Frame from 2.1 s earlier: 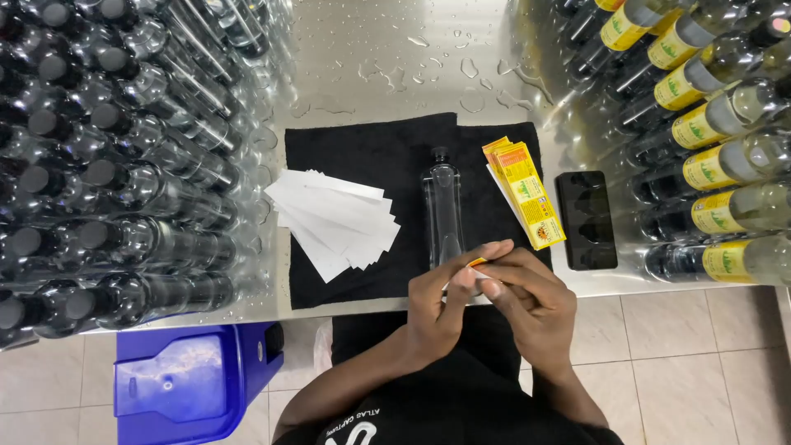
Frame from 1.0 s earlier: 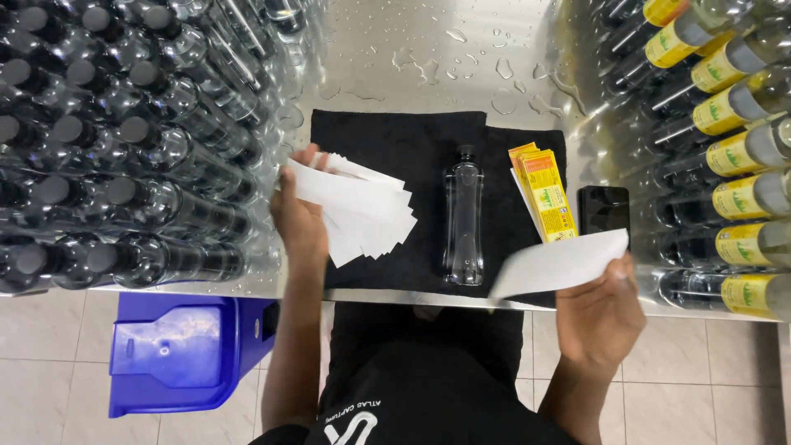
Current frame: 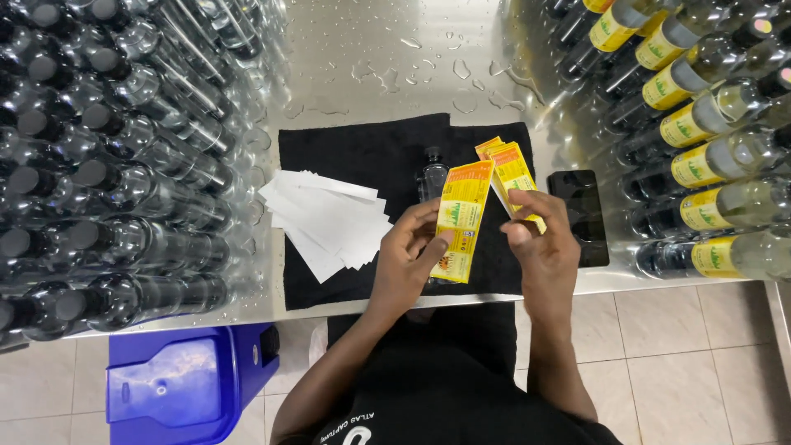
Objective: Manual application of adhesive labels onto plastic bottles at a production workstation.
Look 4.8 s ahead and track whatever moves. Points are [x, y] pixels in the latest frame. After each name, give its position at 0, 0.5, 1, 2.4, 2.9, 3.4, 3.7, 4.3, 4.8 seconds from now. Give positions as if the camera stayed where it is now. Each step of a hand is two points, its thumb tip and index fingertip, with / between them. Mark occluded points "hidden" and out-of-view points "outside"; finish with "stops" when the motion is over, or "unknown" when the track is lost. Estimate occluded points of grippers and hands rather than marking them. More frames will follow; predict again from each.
yellow adhesive label: [461, 222] [500, 235] [447, 243] [448, 204] stops
left hand: [452, 240]/[446, 202] [426, 262]/[406, 225] [419, 241]/[414, 227] [422, 206]/[417, 206] [424, 204]/[419, 204] [424, 203]/[420, 203] [425, 203]/[421, 205] [425, 203]/[419, 202] [430, 199]/[421, 194]
right hand: [515, 227]/[517, 195] [519, 233]/[522, 227] [467, 239]/[470, 238] [466, 188]/[470, 194] [468, 186]/[470, 191] [468, 188]/[471, 192] [469, 191]/[471, 195] [467, 191]/[469, 195] [459, 195]/[467, 201]

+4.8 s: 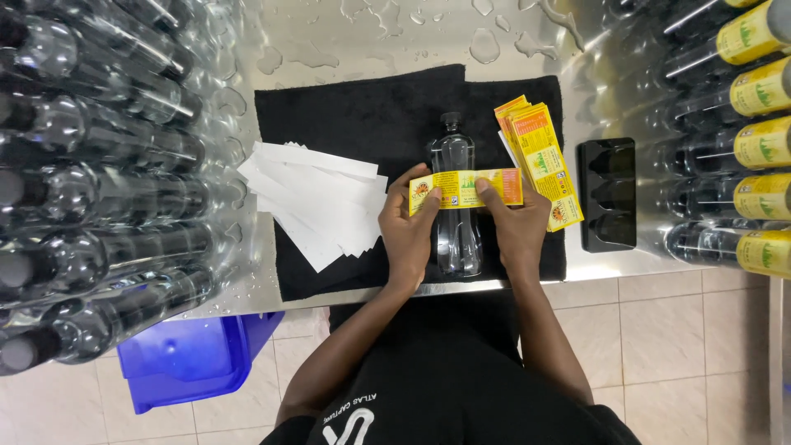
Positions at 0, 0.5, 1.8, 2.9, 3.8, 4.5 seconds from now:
clear plastic bottle with black cap: [455, 195] [469, 201] [504, 254] [490, 289] [476, 282] [481, 254]
yellow adhesive label: [466, 189] [475, 230] [545, 332] [524, 335] [499, 328] [495, 291]
left hand: [442, 190]/[430, 181] [452, 216]/[434, 180] [488, 297]/[498, 249] [524, 319]/[497, 188] [493, 289]/[487, 211] [521, 272]/[499, 215]
right hand: [475, 183]/[484, 187] [485, 256]/[466, 201] [478, 286]/[511, 240] [510, 335]/[452, 280] [479, 327]/[465, 277] [472, 302]/[482, 269]

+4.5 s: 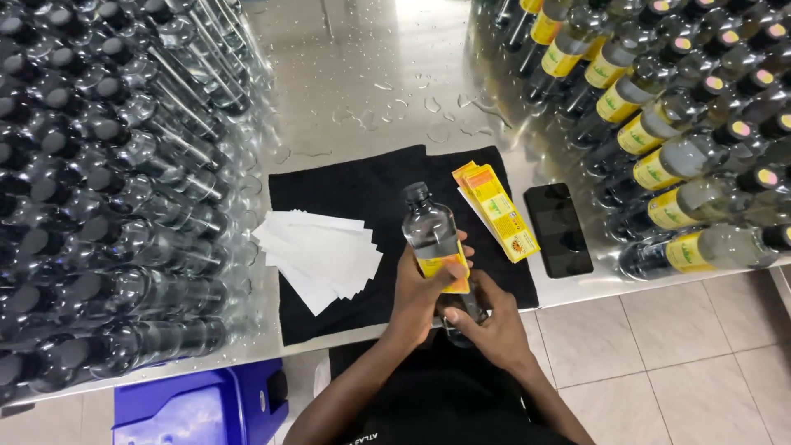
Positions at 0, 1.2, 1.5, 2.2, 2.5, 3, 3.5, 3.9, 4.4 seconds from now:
clear plastic bottle with black cap: [439, 257] [438, 250] [439, 252] [531, 191] [567, 104] [558, 76] stops
clear plastic bottle with black cap: hidden hidden hidden hidden hidden hidden [180, 58] [180, 58] [240, 79]
yellow adhesive label: [444, 271] [442, 259] [443, 263] [520, 203] [558, 114] [556, 79] stops
left hand: [468, 264]/[453, 232] [462, 254]/[453, 229] [484, 277]/[452, 238] [501, 300]/[452, 229] [446, 290]/[398, 238] [404, 293]/[371, 251] [354, 300]/[331, 269] [317, 331]/[322, 323] [369, 395]/[373, 394]
right hand: [444, 309]/[454, 288] [437, 298]/[470, 268] [443, 302]/[471, 267] [497, 221]/[521, 197] [535, 133]/[559, 115] [558, 115]/[575, 143] [514, 118]/[509, 116] [220, 106]/[233, 71] [260, 124]/[285, 118]

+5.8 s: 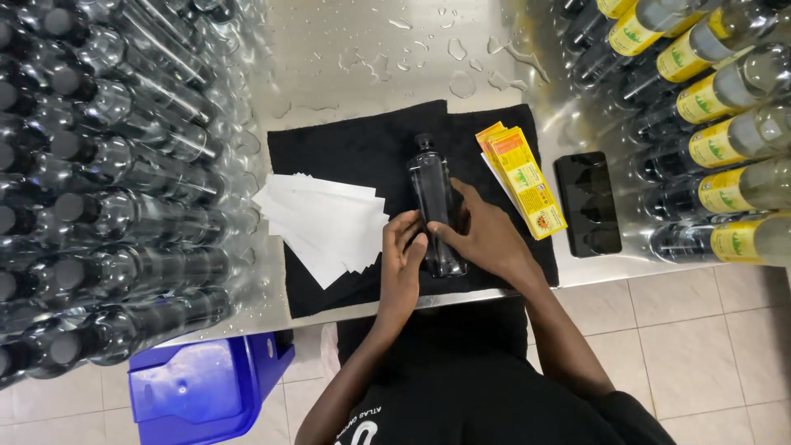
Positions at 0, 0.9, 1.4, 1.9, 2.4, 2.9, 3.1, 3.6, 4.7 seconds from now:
yellow adhesive label: [528, 182] [530, 175] [486, 237] [502, 255] [511, 260] [482, 283] [516, 310] [559, 283] [491, 285]
white backing paper strip: hidden hidden [485, 236] [500, 253] [506, 258] [475, 278] [508, 303] [549, 276] [474, 286]
left hand: [422, 236]/[416, 215] [434, 248]/[429, 224] [438, 235]/[436, 211] [477, 249]/[473, 237] [485, 258]/[472, 241] [456, 246]/[434, 223] [512, 286]/[499, 260] [528, 356]/[522, 280] [477, 287]/[483, 263]
right hand: [430, 226]/[453, 185] [532, 205]/[530, 198] [506, 244]/[513, 234] [480, 254]/[490, 231] [518, 251]/[519, 250] [562, 270]/[554, 255] [542, 291]/[539, 281] [583, 290]/[577, 275] [506, 295]/[491, 274]

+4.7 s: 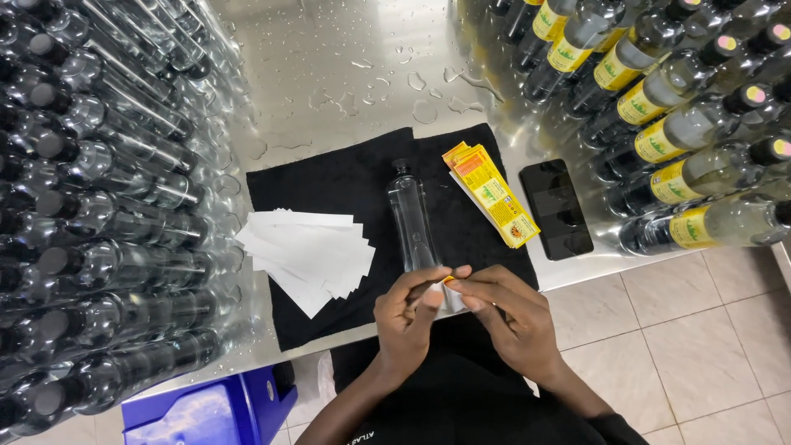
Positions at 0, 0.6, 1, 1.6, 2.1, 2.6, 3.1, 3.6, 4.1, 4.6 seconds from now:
yellow adhesive label: [450, 292] [461, 262] [541, 250] [516, 255] [474, 278] [409, 234] [439, 269] [473, 254] [446, 263] [439, 260]
white backing paper strip: [441, 295] [352, 252] [291, 254] [295, 248] stops
left hand: [439, 295]/[446, 272] [305, 236]/[318, 226] [237, 230]/[237, 221] [337, 268]/[339, 257] [461, 299]/[457, 274] [381, 247]/[361, 222] [426, 271]/[410, 229] [448, 294]/[431, 259] [419, 275]/[413, 258] [408, 269]/[397, 256]
right hand: [468, 300]/[453, 282] [524, 280]/[509, 268] [599, 258]/[587, 248] [565, 268]/[559, 254] [498, 303]/[491, 273] [494, 285]/[473, 296] [501, 260]/[505, 243] [495, 258]/[506, 242] [473, 275]/[482, 259] [469, 261]/[474, 250]

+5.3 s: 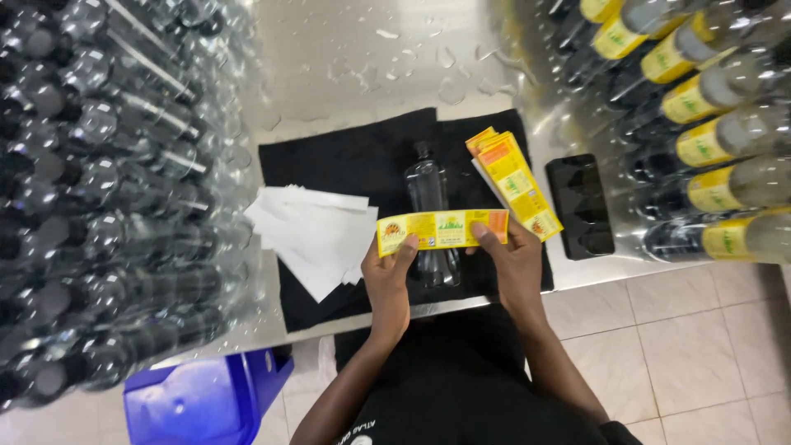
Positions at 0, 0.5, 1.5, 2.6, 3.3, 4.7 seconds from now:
yellow adhesive label: [442, 230] [470, 247] [442, 231] [437, 205] stops
left hand: [415, 239]/[412, 229] [438, 255]/[429, 234] [417, 239]/[406, 228] [411, 206]/[401, 187] stops
right hand: [476, 224]/[475, 227] [493, 274]/[487, 242] [454, 228]/[462, 243] [451, 201]/[456, 202] [452, 201]/[455, 203] [451, 207]/[456, 209]

